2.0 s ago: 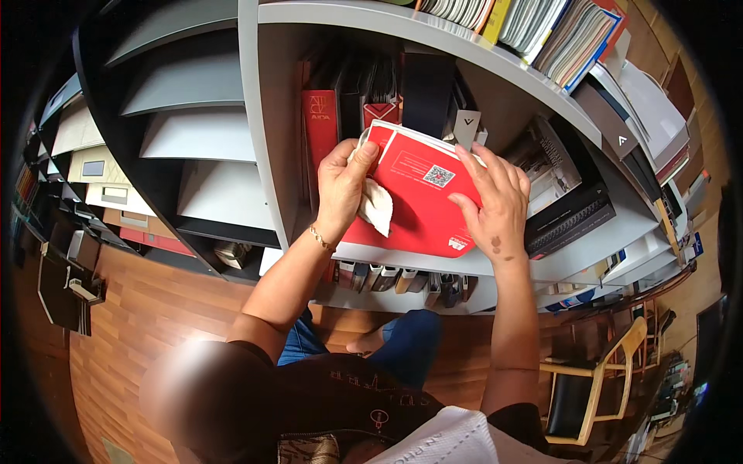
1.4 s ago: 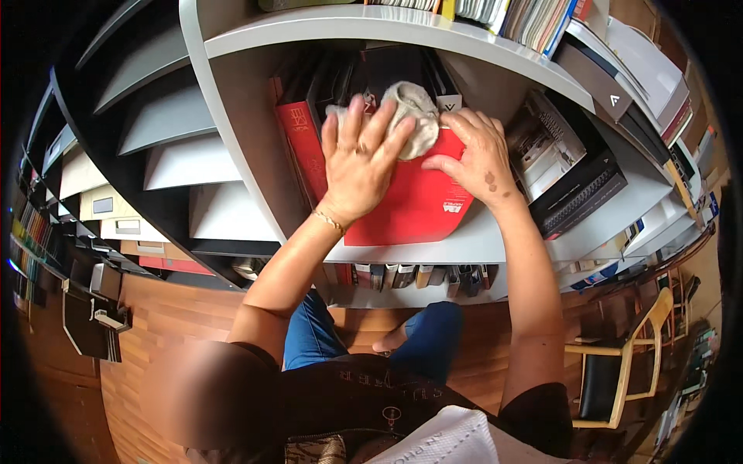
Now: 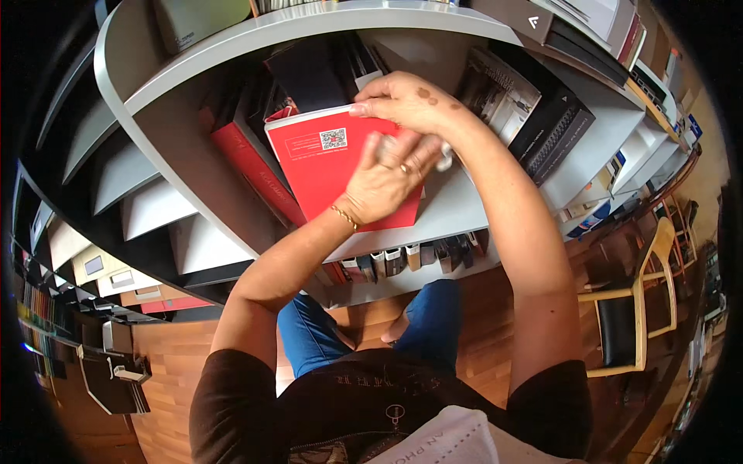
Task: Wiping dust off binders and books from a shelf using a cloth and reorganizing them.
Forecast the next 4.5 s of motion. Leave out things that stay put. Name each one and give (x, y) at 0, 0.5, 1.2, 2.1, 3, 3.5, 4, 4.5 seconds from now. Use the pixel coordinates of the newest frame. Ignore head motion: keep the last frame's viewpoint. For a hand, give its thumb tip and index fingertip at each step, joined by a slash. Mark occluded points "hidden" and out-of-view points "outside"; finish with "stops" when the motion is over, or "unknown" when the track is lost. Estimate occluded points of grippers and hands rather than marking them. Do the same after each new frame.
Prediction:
white dust cloth: (441, 157) (368, 158) (299, 213) (385, 367) (377, 365) (380, 332) (325, 290) (334, 294)
Häfele catalog with wooden door cover: (342, 166) (352, 182) (339, 194) (408, 292) (410, 288) (415, 279) (396, 216) (412, 219)
Häfele catalog with dark cover and red back: (342, 172) (355, 191) (345, 203) hidden hidden (407, 353) (490, 242) (499, 137)
left hand: (414, 176)/(435, 154) (344, 189)/(357, 166) (288, 230)/(273, 206) (399, 365)/(393, 350) (381, 366)/(393, 341) (382, 329)/(394, 293) (331, 258)/(322, 236) (326, 258)/(322, 245)
right hand: (351, 112)/(357, 106) (358, 122)/(365, 111) (363, 155)/(371, 141) (516, 299)/(469, 283) (516, 312)/(475, 281) (480, 317)/(464, 270) (538, 232)/(528, 213) (509, 86)/(491, 56)

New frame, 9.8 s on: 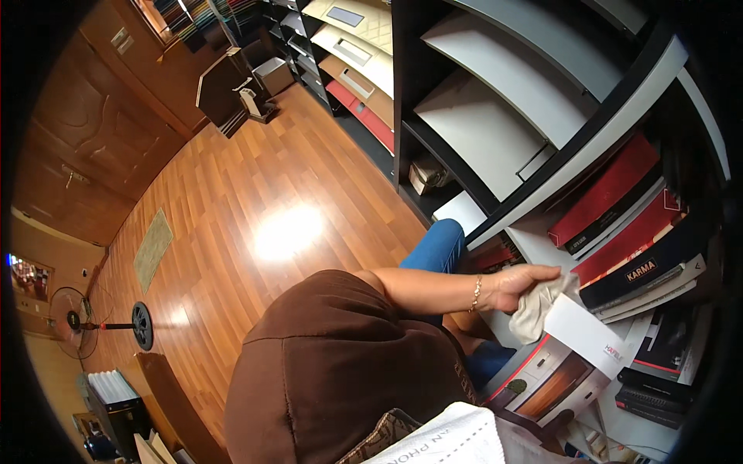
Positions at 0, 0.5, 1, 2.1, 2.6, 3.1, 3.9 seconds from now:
white dust cloth: (539, 304) hidden hidden (600, 252) (570, 276) (572, 223) (565, 220)
Häfele catalog with wooden door cover: (557, 371) (519, 356) (499, 347) (616, 346) (614, 366) (664, 340) (679, 307)
left hand: (559, 268)/(569, 282) (569, 251)/(597, 287) unknown

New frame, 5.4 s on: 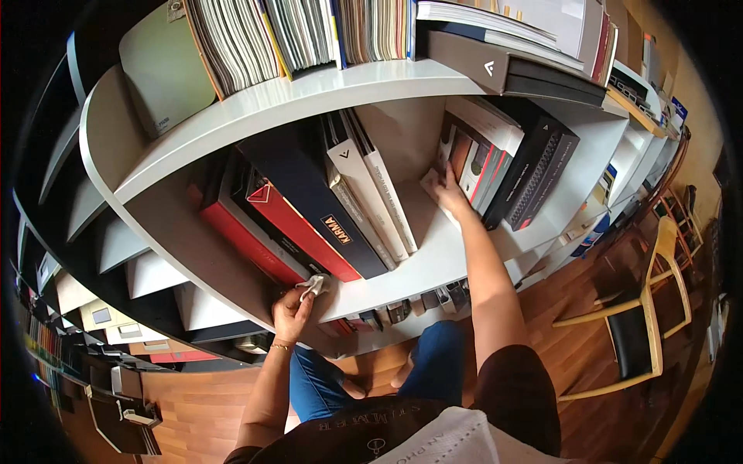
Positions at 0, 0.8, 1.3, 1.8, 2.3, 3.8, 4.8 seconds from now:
white dust cloth: (311, 287) (312, 287) (320, 285) (317, 290) (316, 292) (376, 307) (464, 376)
Häfele catalog with wooden door cover: (467, 157) (462, 158) (463, 184) stops
white Plywood Veneer UV catalogs: (391, 200) (391, 200) (391, 200) (391, 207) (421, 182) (442, 347) (419, 340)
left hand: (311, 297)/(311, 291) (311, 297)/(310, 290) (318, 297)/(318, 290) (315, 302)/(315, 295) (315, 303)/(315, 295) (369, 318)/(368, 310) (466, 399)/(482, 366)
right hand: (431, 183)/(448, 162) (416, 208)/(415, 194) (426, 197)/(426, 184) (367, 153)/(362, 133) (422, 137)/(421, 128) (479, 387)/(466, 368) (483, 384)/(486, 360)

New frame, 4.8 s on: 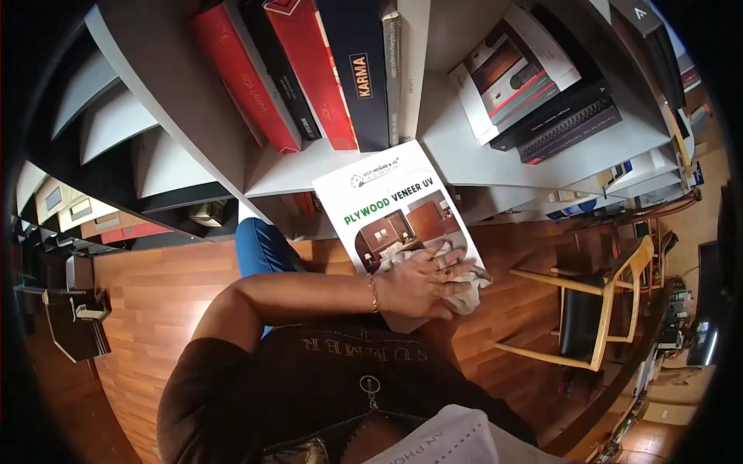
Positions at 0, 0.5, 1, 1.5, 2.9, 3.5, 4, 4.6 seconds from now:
white dust cloth: (455, 284) (427, 214) (385, 178) (460, 251) (443, 75) (436, 52) (442, 138) (383, 161)
white Plywood Veneer UV catalogs: (401, 230) (411, 238) (426, 243) (427, 176) (404, 60) (427, 62) (401, 71) (391, 80)
left hand: (451, 312)/(478, 279) (425, 245)/(423, 196) (373, 198)/(372, 177) (423, 316)/(440, 233) (403, 117)/(410, 80) (416, 108)/(410, 59) (432, 175)/(452, 138) (358, 200)/(351, 180)
right hand: (464, 300)/(470, 274) (478, 283)/(457, 260) (497, 298)/(484, 262) (480, 264)/(484, 200) outside/(444, 5) outside/(411, 16) outside/(407, 18) (399, 33)/(410, 27)

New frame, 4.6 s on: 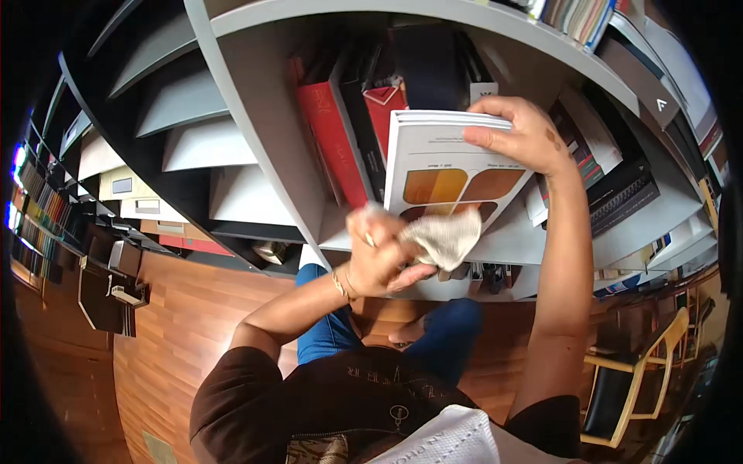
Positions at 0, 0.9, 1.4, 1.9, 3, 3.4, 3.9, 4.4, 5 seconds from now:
white dust cloth: (443, 238) (403, 256) (430, 319) (496, 358) (409, 226) stops
white Plywood Veneer UV catalogs: (455, 174) (469, 211) (484, 286) (488, 293) (549, 201) (545, 156) (549, 147) (544, 146) (545, 141)
left hand: (420, 266)/(417, 250) (417, 256)/(406, 224) (454, 337)/(471, 300) (490, 373)/(523, 339) (398, 233)/(402, 217) stops
right hand: (464, 138)/(472, 128) (518, 171)/(521, 178) (526, 312)/(576, 303) (564, 335)/(547, 305) (594, 183)/(588, 166) (561, 119)/(556, 87) (569, 95)/(568, 73) (558, 111)/(557, 101) (530, 183)/(528, 159)

